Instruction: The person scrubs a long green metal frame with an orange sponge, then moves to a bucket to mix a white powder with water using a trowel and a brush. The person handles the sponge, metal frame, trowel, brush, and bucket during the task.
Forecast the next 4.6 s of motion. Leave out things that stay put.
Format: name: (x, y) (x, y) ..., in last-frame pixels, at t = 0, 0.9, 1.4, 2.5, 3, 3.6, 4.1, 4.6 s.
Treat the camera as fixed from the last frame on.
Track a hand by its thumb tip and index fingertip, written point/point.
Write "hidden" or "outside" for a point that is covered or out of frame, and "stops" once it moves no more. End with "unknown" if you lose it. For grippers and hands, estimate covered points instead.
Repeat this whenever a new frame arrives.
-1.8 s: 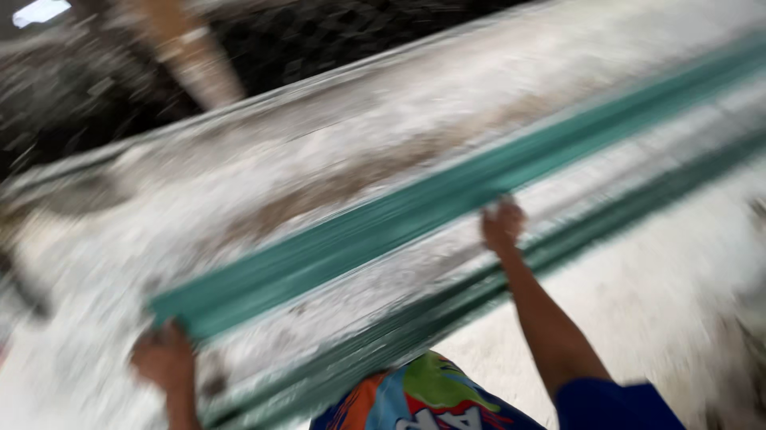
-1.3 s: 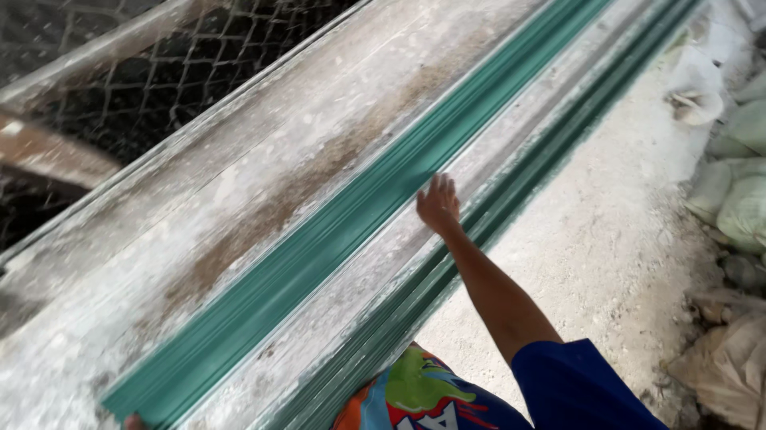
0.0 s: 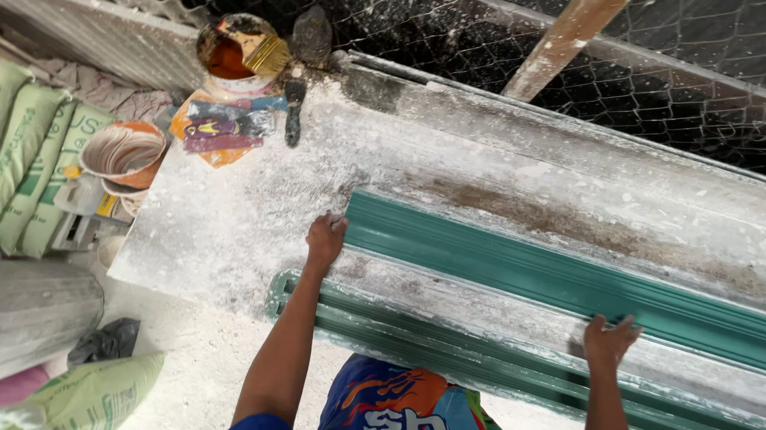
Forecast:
long teal cornice mold: (563, 277) (357, 236) stops
long dark green plaster-stained mold: (503, 364) (481, 335) (440, 307) hidden hidden hidden (248, 317) (248, 317)
orange plastic mixing bucket: (124, 153) (124, 153) (124, 153) (100, 144) (123, 152) (139, 195) (211, 226) (205, 235)
small black plaster-coated rectangular tub: hidden hidden hidden (98, 156) (114, 158) (132, 211) (192, 234) (190, 229)
left hand: (349, 213)/(343, 212) (278, 270)/(266, 263) (258, 256)/(254, 248) (89, 146)/(101, 161) (113, 174)/(106, 173) (121, 235)/(114, 225) (185, 275)/(193, 263) (156, 273)/(152, 266)
right hand: (600, 304)/(641, 305) (474, 316)/(474, 313) (408, 288)/(407, 283) unknown

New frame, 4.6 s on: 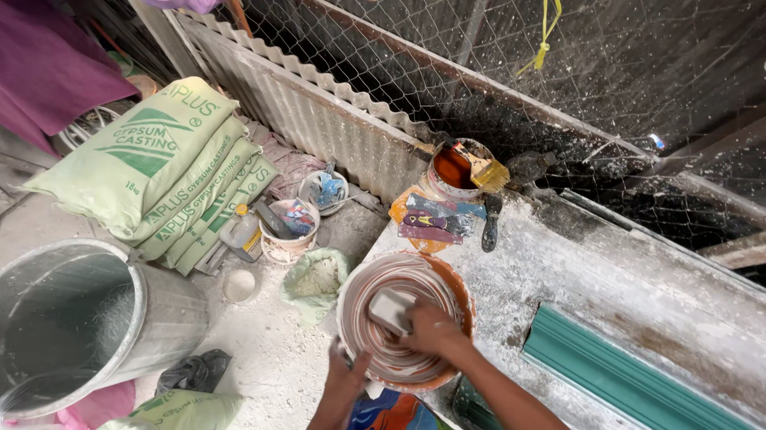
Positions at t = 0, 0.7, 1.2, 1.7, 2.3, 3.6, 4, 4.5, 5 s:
orange plastic mixing bucket: (405, 320) (405, 308) stops
small black plaster-coated rectangular tub: (393, 311) (426, 309) (442, 295) (412, 306) (416, 300) (418, 291) stops
left hand: (367, 347)/(345, 334) (349, 300)/(344, 280) (371, 286)/(352, 256) (410, 298)/(401, 280) (391, 285)/(398, 272) (430, 310)/(397, 269) (424, 305)/(398, 277) (400, 281)/(400, 273) (401, 282)/(388, 268)
right hand: (402, 343)/(408, 322) (432, 332)/(445, 305) (450, 318)/(468, 281) (429, 309)/(435, 286) (442, 292)/(442, 283) (448, 286)/(410, 300) (444, 285)/(429, 283) (431, 300)/(433, 275) (419, 324)/(429, 281)

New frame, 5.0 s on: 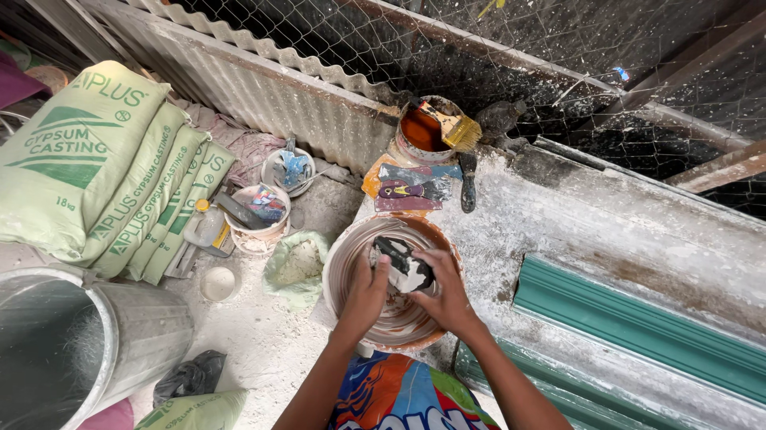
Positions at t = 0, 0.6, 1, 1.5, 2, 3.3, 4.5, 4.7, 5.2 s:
small black plaster-coated rectangular tub: (403, 265) (408, 253) (404, 252) (404, 267) (399, 276) (404, 257) (403, 247) (396, 251) (289, 246)
left hand: (384, 258)/(367, 246) (401, 274)/(392, 259) (392, 267)/(369, 240) (381, 266)/(376, 242) (385, 264)/(382, 243) (399, 273)/(387, 257) (389, 250)/(379, 244) (397, 257)/(377, 230) (293, 235)/(279, 220)
right hand: (409, 297)/(413, 253) (404, 288)/(411, 253) (405, 288)/(417, 252) (407, 288)/(405, 259) (397, 292)/(392, 270) (405, 283)/(395, 272) (405, 282)/(404, 263) (411, 264)/(404, 249) (426, 268)/(425, 252)

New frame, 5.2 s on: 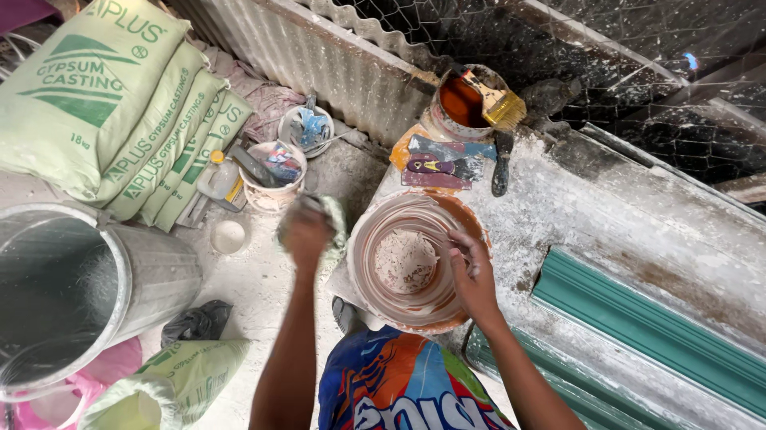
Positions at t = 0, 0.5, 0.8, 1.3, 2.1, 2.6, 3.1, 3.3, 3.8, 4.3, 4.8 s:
orange plastic mixing bucket: (418, 260) (416, 262) (416, 265) (437, 276) (454, 286) (431, 282) (414, 250) (407, 261) (403, 254) (417, 254) (423, 279)
small black plaster-coated rectangular tub: (314, 213) (336, 221) (342, 228) (340, 210) (456, 183) stops
left hand: (315, 200)/(302, 183) (335, 216)/(324, 200) (328, 216)/(316, 198) (344, 214)/(333, 199) (407, 213)/(418, 205) (373, 236)/(399, 244) (346, 206)/(373, 204) (366, 220)/(366, 207) (345, 242)/(349, 226) (341, 220)/(348, 222) (398, 231)/(402, 210)
right hand: (452, 251)/(451, 233) (480, 261)/(484, 247) (474, 268)/(484, 255) (491, 309)/(508, 299) (519, 328)/(520, 310) (492, 285)/(464, 262) (506, 269)/(475, 246) (460, 271)/(475, 251) (464, 249)/(472, 223) (464, 294)/(467, 280) (466, 271)/(488, 251)

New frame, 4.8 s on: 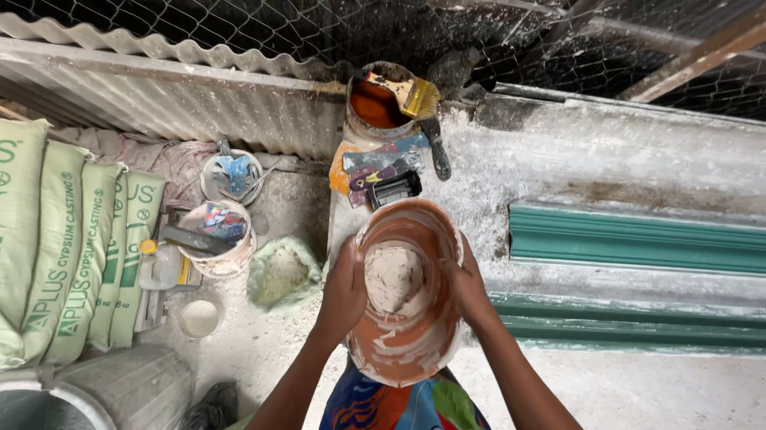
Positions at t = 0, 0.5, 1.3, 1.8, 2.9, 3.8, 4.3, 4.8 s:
orange plastic mixing bucket: (405, 290) (400, 285) (388, 273) (372, 264) (369, 268) (374, 279) (366, 277) (353, 252)
purple-handled putty knife: (379, 174) (382, 173) (378, 246) (404, 259) (368, 246) (401, 304) (376, 313) (402, 293)
left hand: (361, 256)/(356, 233) (366, 184)/(368, 164) (375, 273)/(364, 256) (388, 280)/(385, 274) (382, 274)/(376, 272) (401, 315)/(394, 319) (397, 328)/(390, 325) (400, 312)/(393, 306)
right hand: (439, 261)/(451, 232) (455, 244)/(449, 237) (432, 218)/(418, 210) (408, 201)/(389, 196) (401, 198)/(381, 193) (400, 224)/(381, 210) (384, 219)/(370, 205) (385, 218)/(373, 200)

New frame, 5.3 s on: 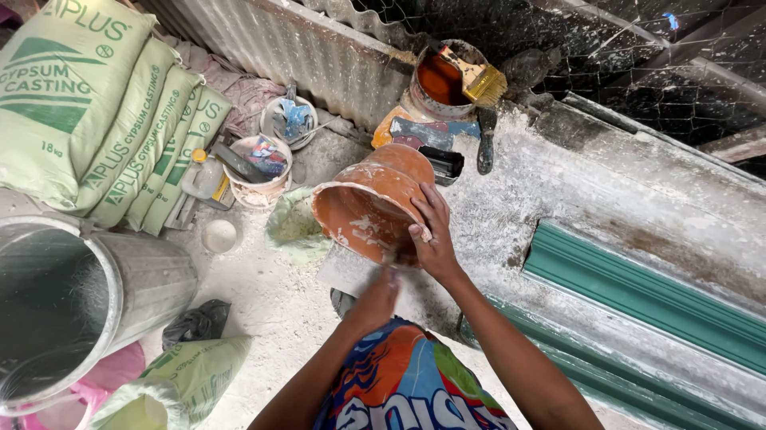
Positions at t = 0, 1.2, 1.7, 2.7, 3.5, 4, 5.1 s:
orange plastic mixing bucket: (375, 205) (396, 217) (413, 201) (407, 202) (404, 207) (400, 200) (401, 227)
purple-handled putty knife: (390, 265) (386, 273) (369, 254) (345, 255) (339, 263) (330, 237) (416, 236)
left hand: (396, 283)/(389, 270) (382, 297)/(375, 280) (375, 284)/(367, 267) (357, 275)/(349, 261) (346, 284)/(338, 273) (337, 268)/(326, 261) (420, 246)/(413, 249)
right hand: (410, 226)/(412, 201) (435, 249)/(458, 228) (436, 249)/(424, 244) (431, 254)/(416, 247) (425, 260)/(408, 251) (436, 251)/(434, 238) (433, 202)/(433, 168)

